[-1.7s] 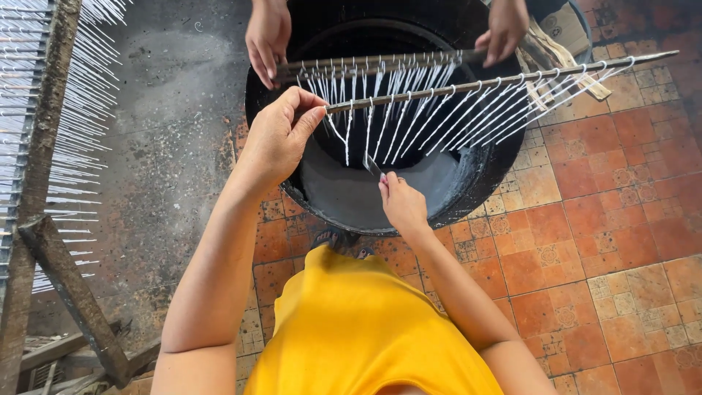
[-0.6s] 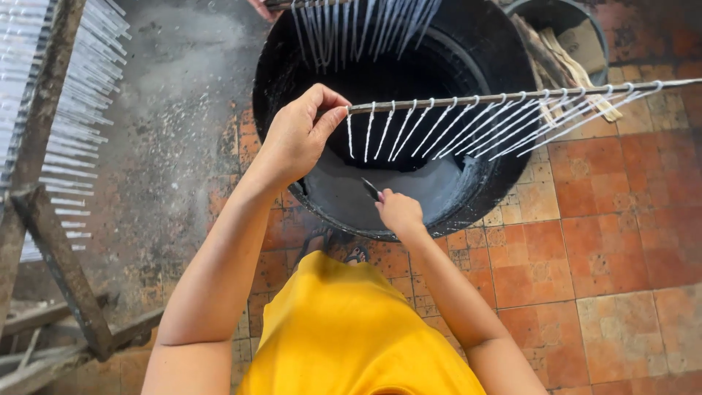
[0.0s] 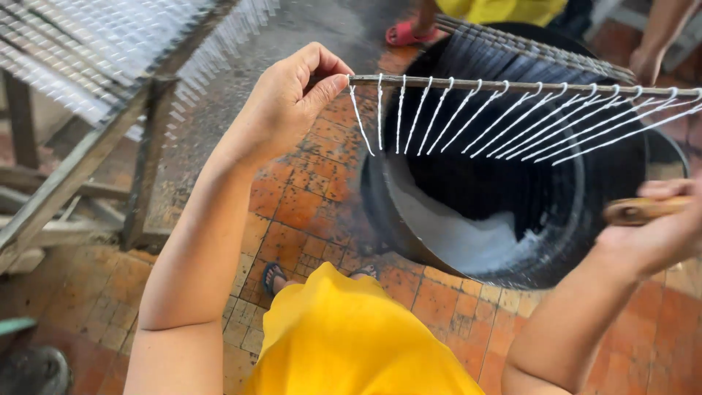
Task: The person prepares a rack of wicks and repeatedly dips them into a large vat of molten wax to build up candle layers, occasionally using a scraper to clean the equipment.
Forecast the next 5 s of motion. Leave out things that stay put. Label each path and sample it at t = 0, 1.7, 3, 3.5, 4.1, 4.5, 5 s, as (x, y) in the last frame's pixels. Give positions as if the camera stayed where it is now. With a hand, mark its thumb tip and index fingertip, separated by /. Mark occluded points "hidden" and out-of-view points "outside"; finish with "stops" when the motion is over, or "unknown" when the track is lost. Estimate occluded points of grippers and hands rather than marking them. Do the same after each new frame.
wooden rod with many waxed wicks: (526, 87) outside (51, 96) (50, 90) (52, 107) stops
red-handled metal scraper: (664, 208) outside (65, 123) (68, 120) (167, 199) (268, 316) (370, 259)
left hand: (342, 80)/(343, 87) outside outside outside outside (154, 183)/(156, 182) (355, 259)/(354, 267)
right hand: (695, 182)/(681, 203) outside (49, 127)/(58, 128) (51, 125)/(62, 125) (151, 194)/(162, 193) (275, 310)/(268, 299) (364, 259)/(374, 248)

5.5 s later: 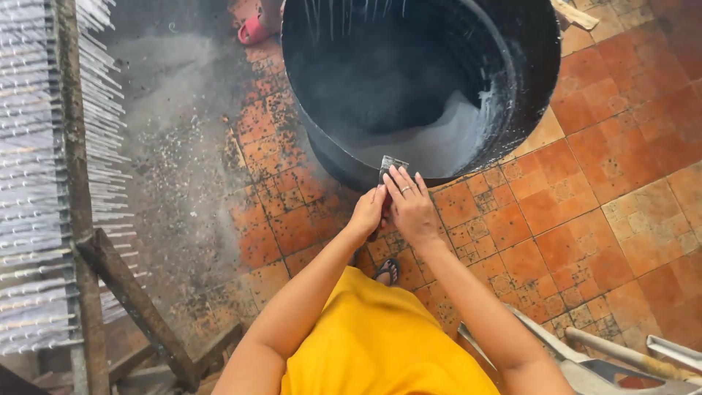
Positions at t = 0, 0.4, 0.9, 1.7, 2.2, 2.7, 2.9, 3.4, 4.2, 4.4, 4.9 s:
red-handled metal scraper: (388, 179) (384, 187) (372, 202) (341, 183) (320, 178) (389, 142) (462, 136) (686, 163) outside outside outside
left hand: (388, 186)/(393, 201) (390, 203)/(385, 190) (377, 221)/(379, 196) (335, 182)/(344, 177) (316, 169)/(326, 164) (413, 124)/(420, 130) (502, 126)/(506, 130) outside outside outside outside
right hand: (393, 197)/(384, 175) (390, 203)/(380, 179) (386, 206)/(380, 187) (385, 175)/(385, 171) (440, 123)/(435, 118) (474, 167)/(474, 164) (563, 196)/(557, 192) (695, 317)/(700, 316) outside outside outside

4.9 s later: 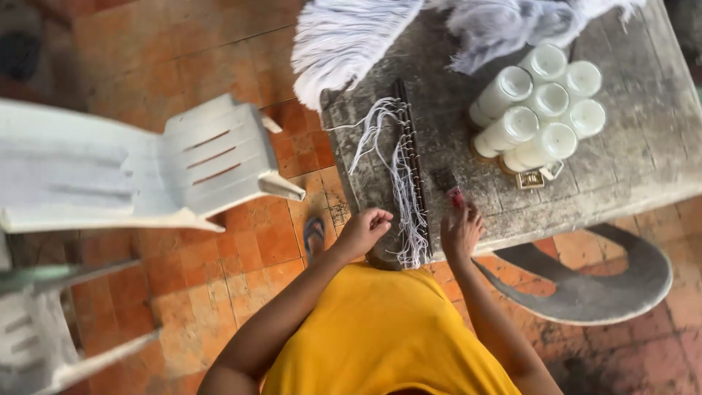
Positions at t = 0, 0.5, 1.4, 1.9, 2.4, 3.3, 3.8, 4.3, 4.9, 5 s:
bundle of wooden rods with loose wicks: (411, 170) (411, 170) (416, 170) (413, 175) (414, 175) (409, 172) (410, 176) (413, 175) (439, 364) outside
left hand: (390, 226)/(391, 219) (398, 193)/(421, 178) (394, 101)/(405, 90) (404, 73)/(399, 66) (407, 68)/(403, 64) (408, 64)/(403, 62) (411, 69)/(409, 68) (427, 59)/(423, 58) (494, 257)/(490, 250) (505, 316)/(501, 305)
right hand: (444, 217)/(459, 201) (385, 213)/(401, 203) (400, 227)/(418, 232) (429, 245)/(433, 257) (425, 244)/(430, 255) (433, 245)/(431, 252) (434, 248)/(433, 255) (433, 271)/(428, 265) outside outside

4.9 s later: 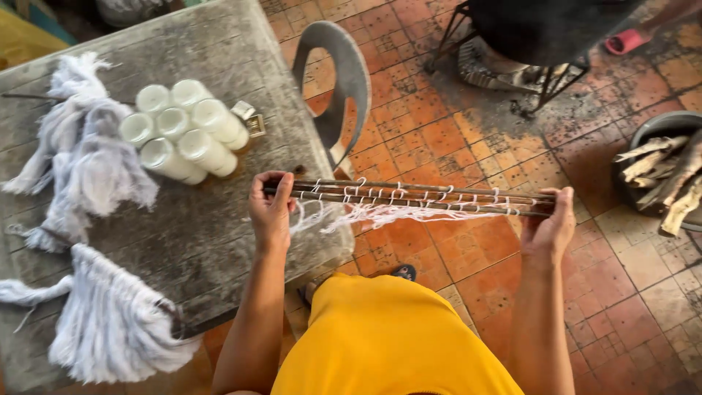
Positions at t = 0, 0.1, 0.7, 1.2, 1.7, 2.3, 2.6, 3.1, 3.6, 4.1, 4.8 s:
bundle of wooden rods with loose wicks: (415, 196) (463, 187) (558, 77) outside outside outside outside outside outside stops
left hand: (287, 176)/(283, 179) (336, 161)/(328, 164) (460, 19)/(447, 20) outside outside outside outside outside outside outside (355, 2)/outside
right hand: (569, 190)/(542, 194) (628, 187)/(597, 192) outside/(693, 99) outside outside outside outside outside outside outside outside

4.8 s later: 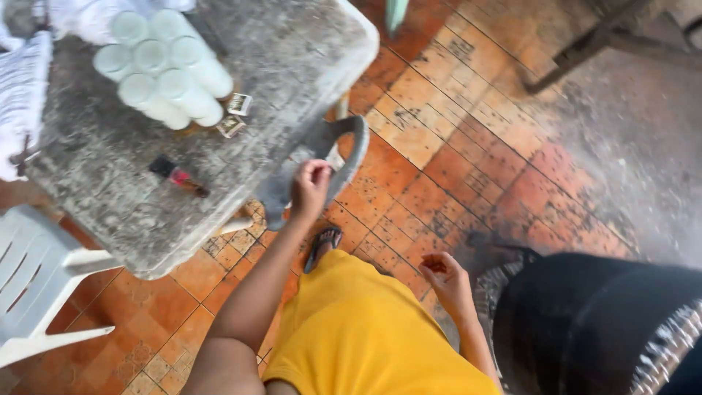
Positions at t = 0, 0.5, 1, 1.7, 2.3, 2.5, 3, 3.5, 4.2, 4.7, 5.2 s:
red-handled metal scraper: (179, 177) (167, 167) (258, 117) outside outside outside outside outside outside outside outside
wooden rod with five wicks: hidden hidden hidden hidden (667, 336) (684, 354) outside outside outside outside (656, 381)
left hand: (326, 171)/(326, 167) (198, 173)/(163, 168) (303, 151)/(283, 140) outside (670, 329)/(672, 329) (688, 340)/(690, 342) outside outside outside outside (665, 364)/(665, 365)
right hand: (419, 268)/(422, 258) (288, 198)/(294, 194) (307, 153)/(308, 149) outside/(692, 310) (677, 312)/outside (667, 314)/outside (697, 316)/outside outside outside outside outside

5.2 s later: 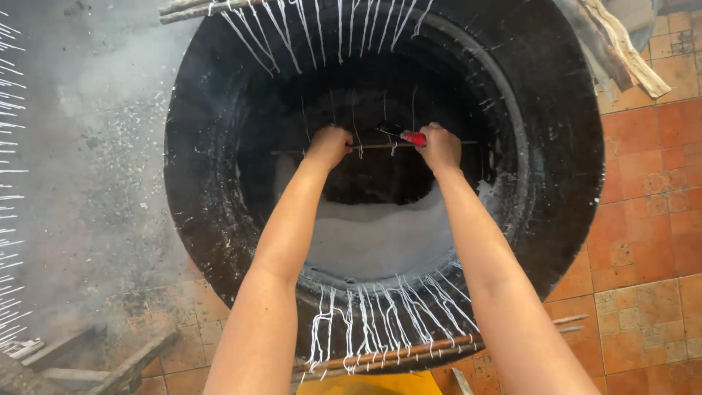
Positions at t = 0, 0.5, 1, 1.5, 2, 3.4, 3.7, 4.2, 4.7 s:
red-handled metal scraper: (412, 137) (411, 138) (407, 151) (414, 149) (554, 123) (568, 242) (561, 237) (435, 251) (593, 240)
wooden rod with five wicks: (376, 146) (380, 147) (374, 157) (374, 157) (382, 144) (432, 247) (451, 279) (459, 283) (462, 280)
left hand: (351, 151)/(350, 147) (353, 149)/(352, 151) (349, 153)/(348, 158) (348, 159)/(348, 155) (344, 158)/(329, 140) (312, 282)/(270, 233) (233, 306)/(259, 288) (249, 292)/(271, 285) (248, 292)/(271, 287)
right hand: (418, 149)/(421, 141) (419, 147)/(419, 141) (414, 158)/(414, 150) (424, 160)/(424, 150) (531, 157)/(546, 144) (553, 270)/(554, 251) (551, 267)/(551, 247) (432, 270)/(438, 253) (546, 249)/(574, 246)

